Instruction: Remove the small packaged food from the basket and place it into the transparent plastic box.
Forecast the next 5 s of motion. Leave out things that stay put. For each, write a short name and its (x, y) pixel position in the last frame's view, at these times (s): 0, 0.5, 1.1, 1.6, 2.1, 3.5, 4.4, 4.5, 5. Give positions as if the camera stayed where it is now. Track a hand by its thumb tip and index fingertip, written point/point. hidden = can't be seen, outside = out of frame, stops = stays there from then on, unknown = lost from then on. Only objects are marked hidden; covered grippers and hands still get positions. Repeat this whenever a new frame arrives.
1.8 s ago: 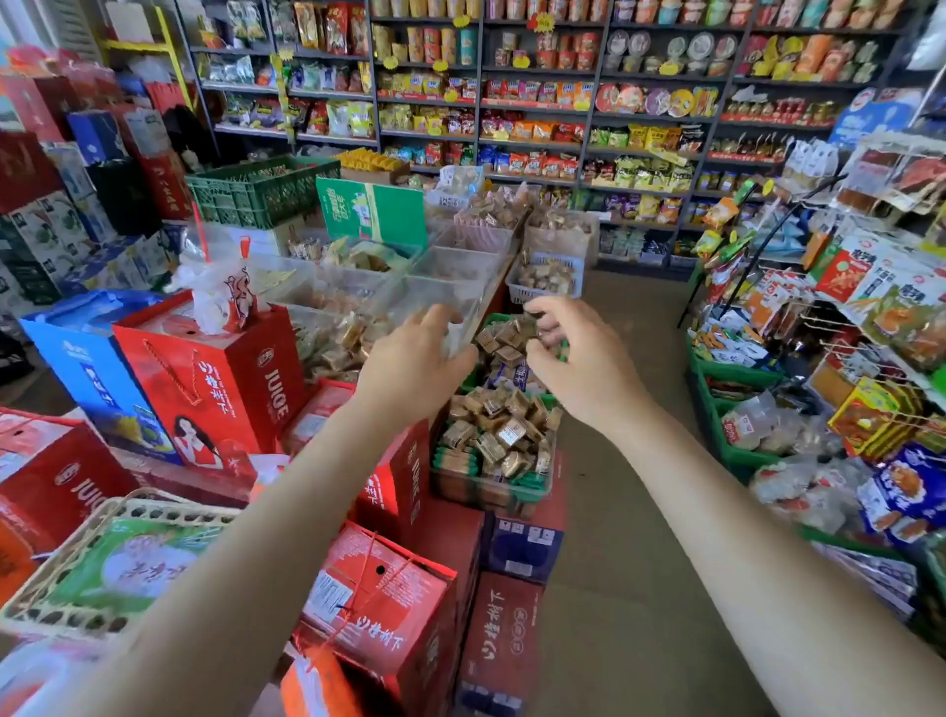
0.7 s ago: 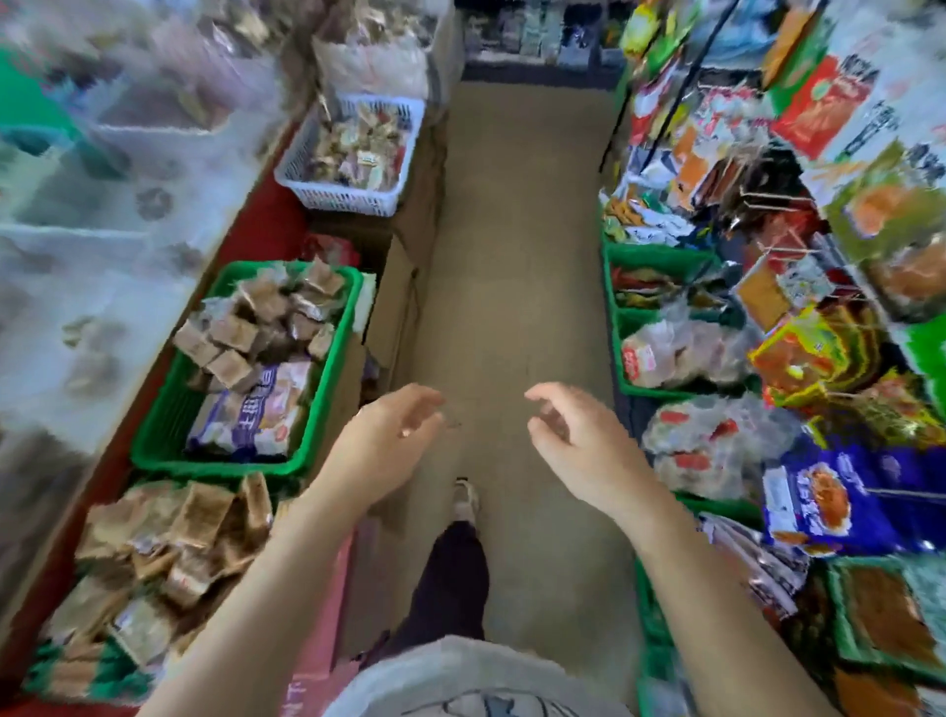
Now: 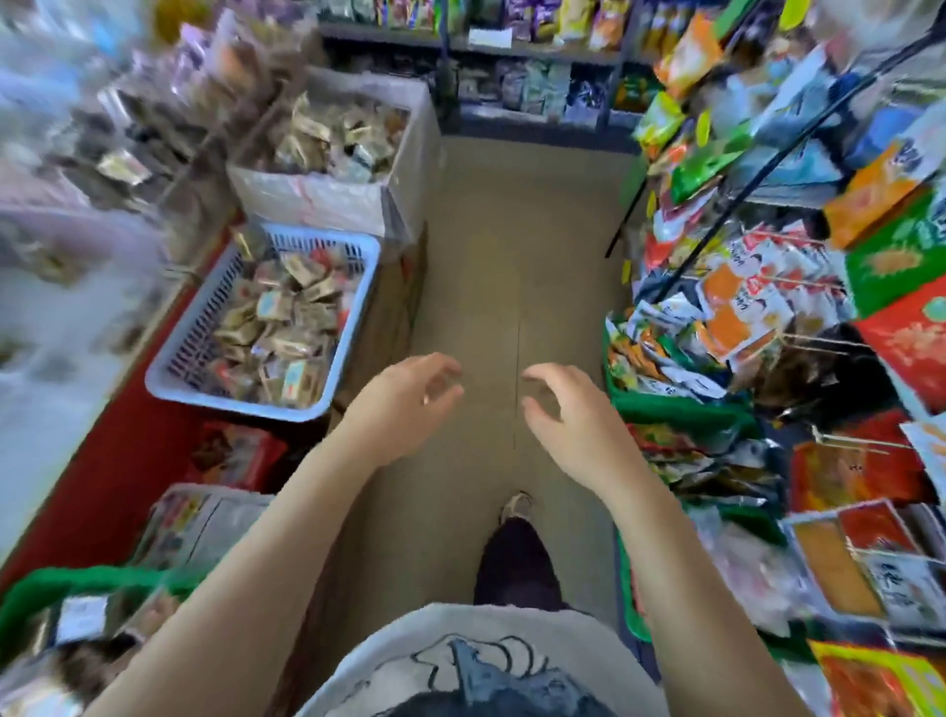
small wrapped biscuit packet: hidden hidden hidden (302, 118) (302, 63) (80, 206) (77, 317) stops
left hand: (457, 388)/(461, 373) (397, 163)/(396, 163) (315, 84)/(311, 79) (311, 103)/(294, 104) (285, 17)/(274, 35) (76, 309)/(55, 321) (68, 303)/(75, 324) (70, 304)/(76, 323) (190, 281)/(199, 286)
right hand: (525, 396)/(521, 371) (454, 151)/(446, 146) (356, 60)/(350, 63) (312, 105)/(299, 98) (304, 37)/(299, 47) (94, 188)/(77, 177) (73, 262)/(61, 271) (63, 239)/(55, 249) (275, 284)/(288, 277)

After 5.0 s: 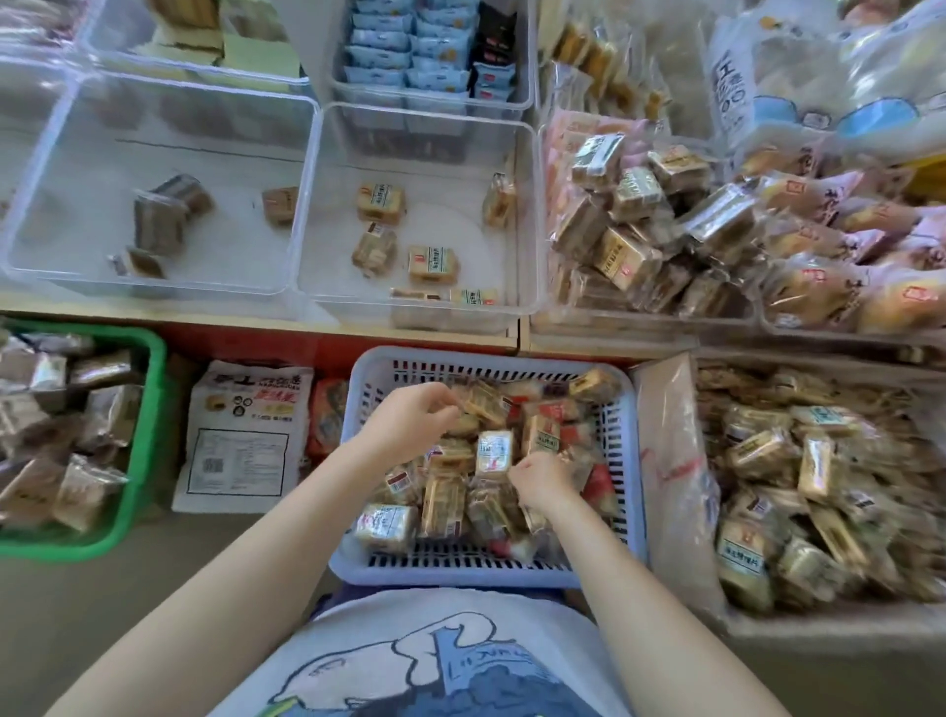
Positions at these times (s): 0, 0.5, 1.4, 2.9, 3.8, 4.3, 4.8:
small wrapped biscuit packet: (494, 452) (486, 432) (440, 275) (452, 281) stops
small wrapped biscuit packet: hidden hidden hidden (438, 415) (463, 253) (452, 234) (452, 234)
left hand: (457, 403)/(461, 406) (443, 419)/(438, 405) (396, 355)/(386, 285) (407, 419)/(402, 395) (390, 362)/(374, 287) (405, 359)/(375, 291) (407, 353)/(376, 290)
right hand: (516, 464)/(522, 490) (496, 443)/(509, 443) (441, 259)/(460, 244) (461, 410)/(434, 420) (467, 266)/(461, 253) (484, 362)/(477, 365) (467, 411)/(484, 397)

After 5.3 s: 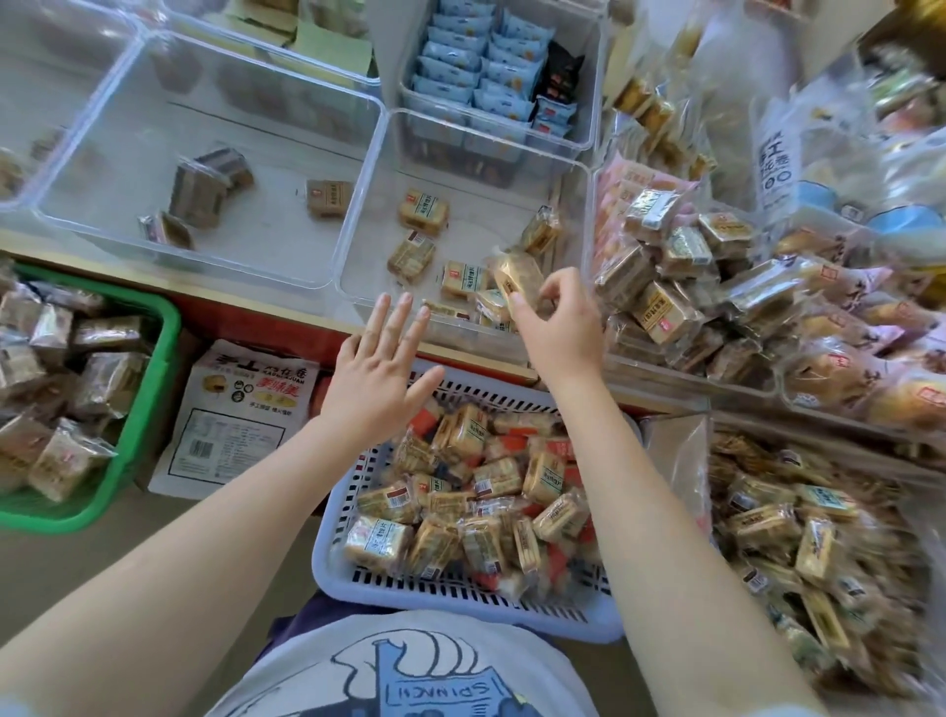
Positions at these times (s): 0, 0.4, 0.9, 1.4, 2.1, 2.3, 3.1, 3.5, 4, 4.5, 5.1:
small wrapped biscuit packet: (517, 276) (468, 292) stops
small wrapped biscuit packet: hidden hidden (468, 422) (456, 420) (495, 264) (444, 253) stops
small wrapped biscuit packet: hidden hidden hidden hidden hidden hidden (479, 474) (531, 366) (470, 260) (472, 278) (472, 278)
left hand: (440, 364)/(420, 302) (445, 366)/(420, 303) (437, 366)/(418, 305) (434, 367)/(418, 304) (435, 366)/(420, 302) (437, 367)/(420, 302) (437, 374)/(421, 304) (443, 372)/(419, 301) (438, 372)/(417, 304) (433, 375)/(419, 304) (424, 373)/(419, 303)
right hand: (517, 294)/(542, 299) (530, 323)/(523, 334) (465, 424)/(482, 430) (463, 426)/(468, 431) (494, 279)/(500, 283) (531, 313)/(522, 303) (473, 478)/(483, 454) (573, 345)/(510, 341) (487, 287)/(487, 288) (468, 426)/(466, 430) (488, 429)/(454, 425)

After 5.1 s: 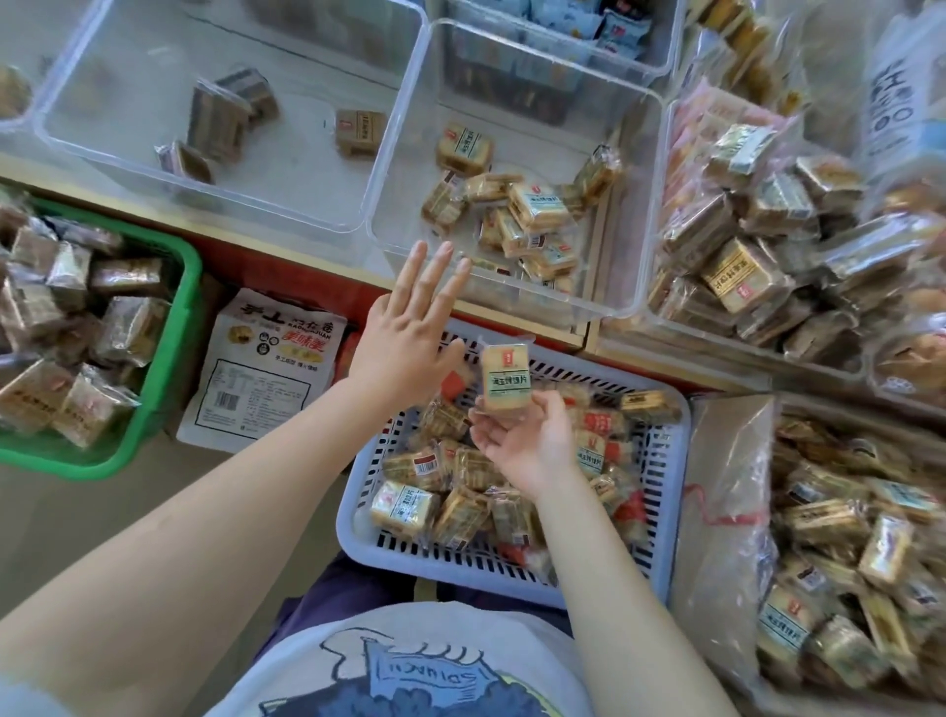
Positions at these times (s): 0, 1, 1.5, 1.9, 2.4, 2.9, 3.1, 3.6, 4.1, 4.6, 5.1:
small wrapped biscuit packet: (506, 375) (532, 165) stops
small wrapped biscuit packet: (476, 469) (476, 469) (466, 464) (552, 344) (556, 184) (547, 208) stops
small wrapped biscuit packet: hidden hidden hidden (456, 469) (456, 469) (456, 469) (450, 460) (487, 400) (527, 241) (433, 226) (433, 226)
left hand: (460, 334)/(458, 255) (458, 337)/(459, 255) (453, 339)/(457, 257) (459, 337)/(459, 252) (451, 339)/(460, 255) (414, 410)/(422, 415) (401, 434)/(412, 437) (480, 406)/(464, 384) (465, 255)/(466, 252) (425, 370)/(416, 386) (411, 439)/(415, 419)
right hand: (527, 399)/(489, 392) (516, 392)/(507, 401) (477, 488)/(471, 446) (573, 345)/(522, 342) (568, 217)/(543, 218) (481, 434)/(478, 433) (450, 483)/(469, 441) (462, 422)/(510, 396) (550, 251)/(541, 276) (543, 232)/(548, 210) (504, 449)/(498, 433)

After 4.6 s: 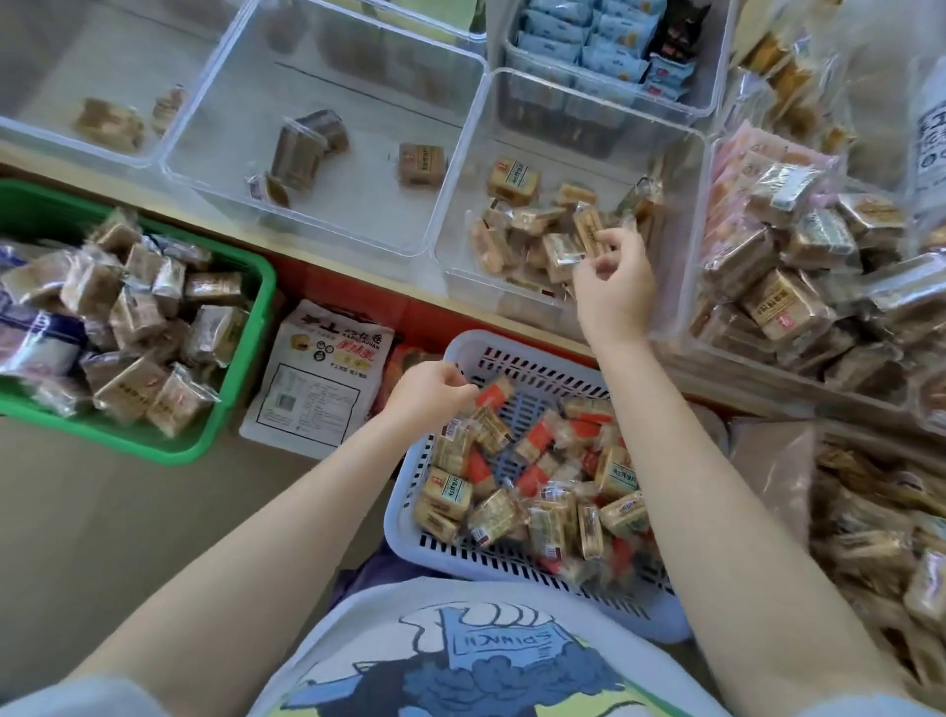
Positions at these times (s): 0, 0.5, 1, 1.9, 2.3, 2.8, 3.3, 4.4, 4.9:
small wrapped biscuit packet: (446, 491) (449, 497) (543, 389) (519, 252) stops
small wrapped biscuit packet: hidden hidden (558, 533) (558, 533) (549, 515) (586, 474) (578, 340) (545, 216) (545, 216)
small wrapped biscuit packet: (495, 516) (495, 516) (495, 516) (495, 516) (495, 516) (495, 516) (495, 516) (503, 515) (559, 451)
left hand: (473, 383)/(463, 398) (453, 447)/(456, 429) (538, 393)/(530, 338) (504, 406)/(511, 408) (531, 431)/(536, 434) (559, 459)/(557, 432) (578, 338)/(574, 343) (510, 527)/(509, 478) (549, 453)/(555, 437)
right hand: (590, 261)/(595, 241) (543, 461)/(538, 445) (563, 392)/(547, 390) (579, 413)/(574, 419) (558, 527)/(540, 501) (594, 459)/(613, 453) (584, 352)/(584, 338) (568, 518)/(560, 513) (552, 472)/(543, 404)

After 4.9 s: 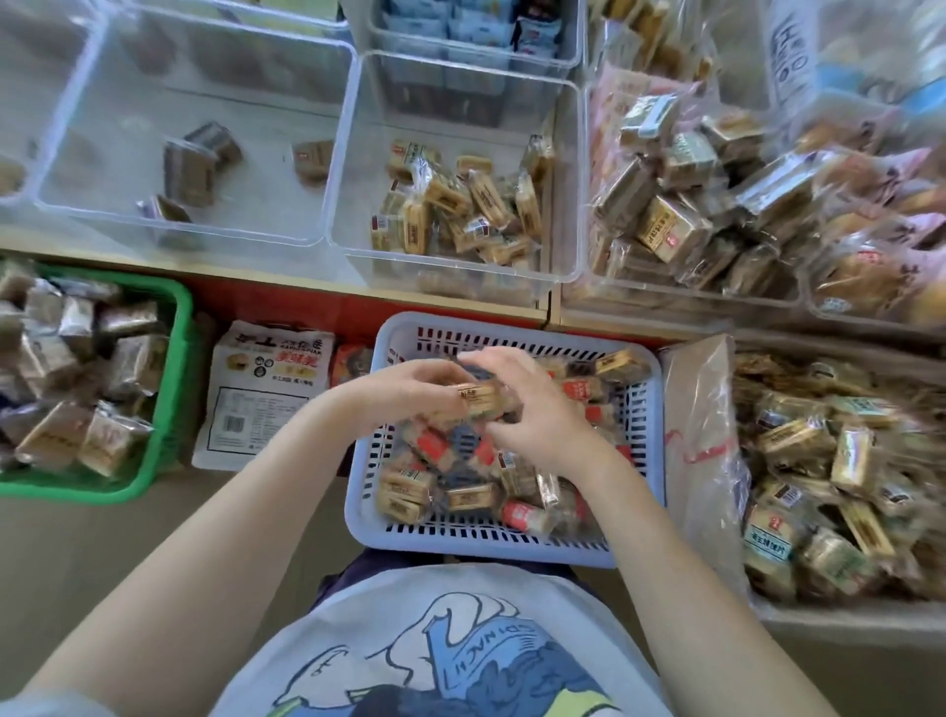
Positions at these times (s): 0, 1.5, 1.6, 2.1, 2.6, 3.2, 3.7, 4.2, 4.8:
small wrapped biscuit packet: (480, 399) (546, 255) (546, 255) hidden hidden hidden hidden hidden hidden
small wrapped biscuit packet: hidden (554, 430) (553, 395) (510, 193) (530, 241) (530, 241) (530, 241) (530, 241) hidden
small wrapped biscuit packet: hidden hidden hidden (544, 456) (544, 456) (526, 462) (523, 463) (520, 454) (556, 204)
left hand: (469, 402)/(480, 389) (534, 423)/(532, 410) (547, 397)/(543, 382) (440, 318)/(434, 248) (440, 338)/(432, 252) (464, 351)/(466, 264) stops
right hand: (481, 421)/(459, 359) (582, 429)/(584, 429) (583, 400)/(579, 397) (535, 207)/(541, 211) (545, 407)/(552, 398) (522, 467)/(560, 445) (514, 460)/(530, 455) (512, 440)/(520, 441) (557, 212)/(550, 209)

